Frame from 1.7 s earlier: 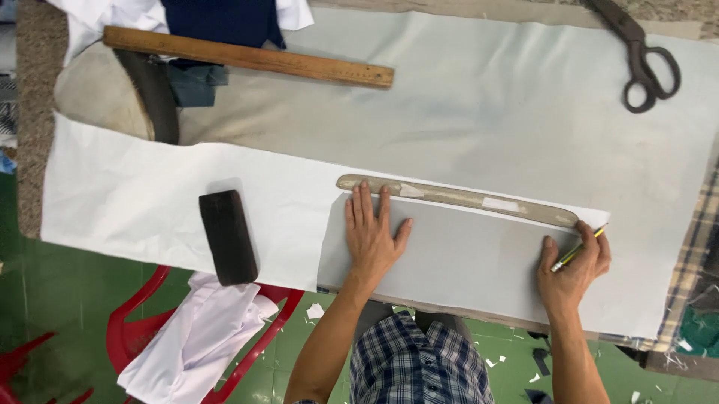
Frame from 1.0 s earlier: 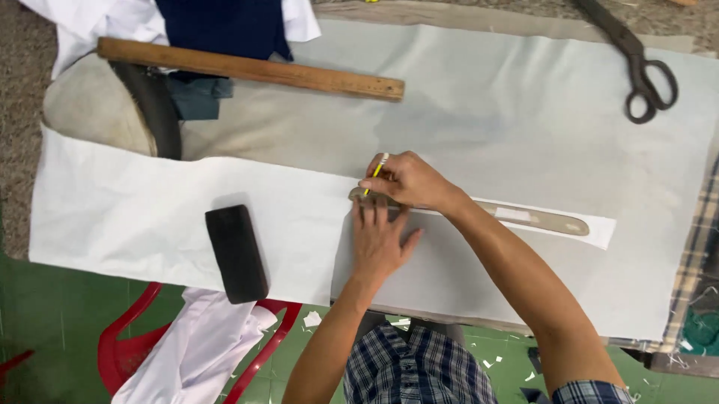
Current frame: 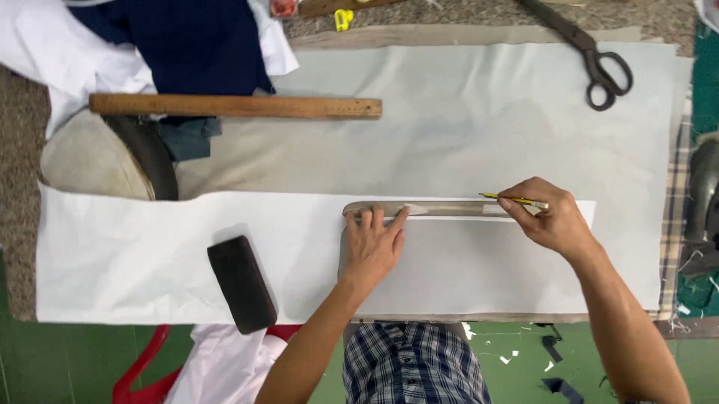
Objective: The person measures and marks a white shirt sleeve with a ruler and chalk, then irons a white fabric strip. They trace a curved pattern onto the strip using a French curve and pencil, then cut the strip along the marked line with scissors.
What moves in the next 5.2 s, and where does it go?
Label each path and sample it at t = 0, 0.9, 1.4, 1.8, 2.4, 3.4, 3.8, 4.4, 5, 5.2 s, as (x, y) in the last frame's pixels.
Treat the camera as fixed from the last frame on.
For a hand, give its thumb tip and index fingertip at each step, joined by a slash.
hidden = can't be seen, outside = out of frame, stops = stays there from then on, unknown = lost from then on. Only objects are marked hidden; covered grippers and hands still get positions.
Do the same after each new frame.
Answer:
beige curved ruler template: (455, 209) (468, 210) (471, 208) (462, 182) (381, 149) stops
yellow pencil: (515, 200) (368, 235) (569, 259) (578, 216) (467, 231) (490, 230) (497, 155) stops
large dark tailor's scissors: (586, 47) (586, 47) (586, 47) (586, 47) (586, 47) (586, 47) (586, 46) (524, 219) (337, 285) (332, 291)
left hand: (399, 232)/(406, 212) (365, 204)/(406, 214) (382, 217)/(405, 208) (375, 199)/(370, 180) (460, 243)/(460, 216) (459, 241)/(461, 216) (440, 271)/(442, 251) (323, 228)/(314, 208) (299, 228)/(299, 210) (299, 228)/(297, 212)
right hand: (494, 206)/(493, 203) (361, 235)/(361, 228) (562, 255)/(564, 246) (558, 233)/(567, 220) (468, 233)/(469, 224) (496, 227)/(497, 218) (589, 106)/(597, 72) (502, 253)/(502, 237) (344, 315)/(337, 318) (335, 315)/(334, 329)

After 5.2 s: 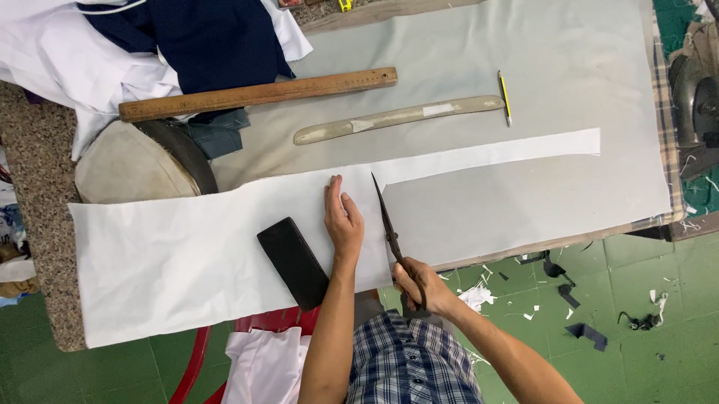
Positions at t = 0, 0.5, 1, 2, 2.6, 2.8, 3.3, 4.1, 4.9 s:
large dark tailor's scissors: (392, 238) (428, 232) (618, 179) (629, 152) (638, 190) (643, 215) (639, 223) (614, 221) (614, 218)
long white fabric strip: (489, 154) (489, 154) (438, 142) (464, 172) (441, 157) (445, 160) (471, 170) (477, 175) (482, 177)
left hand: (342, 194)/(338, 178) (352, 195)/(343, 180) (379, 152)/(367, 117) (437, 145)/(400, 138) (588, 217)/(558, 197) (553, 244)/(545, 237) (546, 217)/(564, 225) (549, 213)/(554, 214) (550, 212)/(559, 215)
right hand: (395, 264)/(394, 282) (428, 268)/(423, 270) (577, 230)/(575, 221) (634, 189)/(626, 183) (660, 211)/(639, 216) (673, 227)/(632, 221) (666, 230)/(649, 247) (636, 248)/(614, 248) (644, 241)/(627, 242)

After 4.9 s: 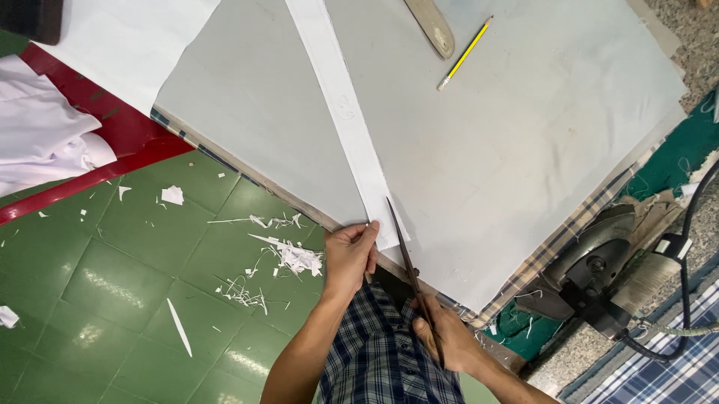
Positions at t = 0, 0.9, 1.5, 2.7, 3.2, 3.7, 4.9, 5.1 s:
large dark tailor's scissors: (412, 275) (406, 246) (406, 241) (393, 211) (394, 207) (380, 173) (365, 136) (365, 136)
long white fabric strip: (345, 112) (341, 103) (342, 87) (332, 74) (329, 67) (333, 67) (327, 60) (319, 55)
left hand: (377, 222)/(382, 233) (379, 225)/(379, 245) (359, 154)/(347, 112) (353, 153)/(345, 112) (353, 153)/(347, 113) (327, 77)/(312, 28) (321, 73)/(311, 28) (321, 73)/(312, 28)
right hand: (415, 319)/(410, 310) (410, 293)/(401, 280) (407, 288)/(400, 275) (388, 255)/(392, 258) (391, 250)/(394, 252) (378, 217)/(380, 224) (359, 178)/(370, 191) (358, 176)/(367, 190)

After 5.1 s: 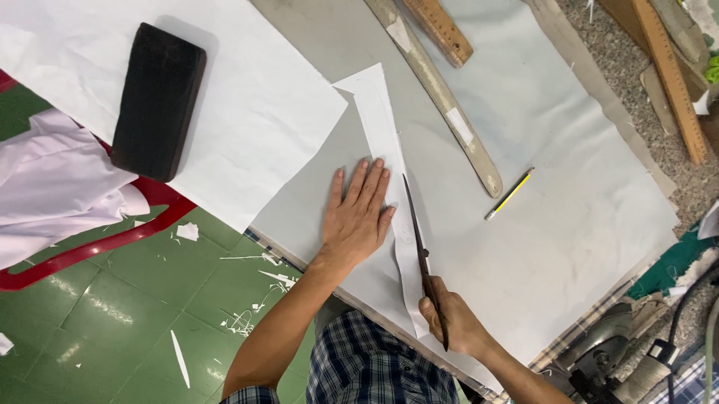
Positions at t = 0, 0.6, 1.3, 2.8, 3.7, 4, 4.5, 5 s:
large dark tailor's scissors: (422, 255) (419, 233) (418, 235) (410, 197) (467, 176) (515, 218) (509, 294) (535, 311)
long white fabric strip: (395, 198) (397, 201) (398, 204) (395, 200) (358, 132) (353, 123) (374, 134) (390, 161)
thin white fabric offcut: hidden hidden hidden hidden (412, 202) (421, 211) (461, 229) (30, 238)
left hand: (393, 208)/(387, 169) (392, 207)/(386, 169) (382, 144)/(379, 100) (377, 140)/(375, 97) (352, 69)/(340, 8) (417, 222)/(419, 209) (438, 255)/(438, 247) (89, 276)/(15, 278)
right hand: (421, 298)/(420, 299) (418, 272)/(417, 280) (418, 278)/(421, 277) (409, 238)/(412, 247) (438, 221)/(446, 215) (479, 255)/(480, 250) (482, 334)/(483, 320) (499, 345)/(508, 328)

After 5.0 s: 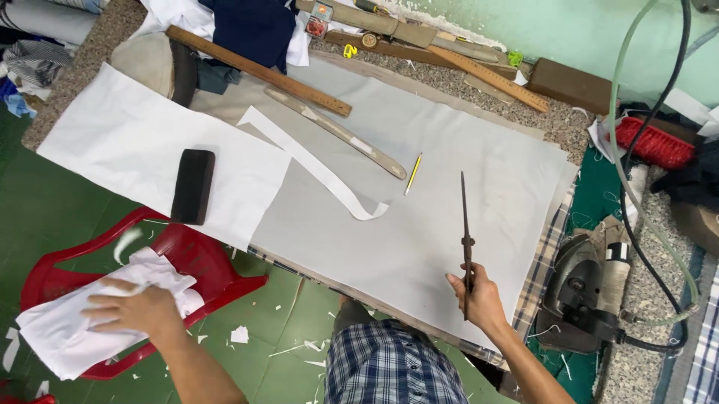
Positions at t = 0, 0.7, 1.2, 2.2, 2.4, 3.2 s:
large dark tailor's scissors: (467, 242) (416, 229) (405, 241) (429, 330) (431, 333) (421, 324)
long white fabric strip: (313, 165) (386, 243) (330, 195) (345, 212) (346, 214) (349, 220)
left hand: (152, 273)/(117, 264) (383, 203)/(386, 211) (279, 128)/(261, 124) (390, 296)/(398, 294) stops
right hand: (449, 278)/(460, 269) (386, 281)/(404, 261) (398, 274)/(408, 271) (448, 365)/(438, 368) (440, 367)/(431, 363) (424, 355)/(418, 350)

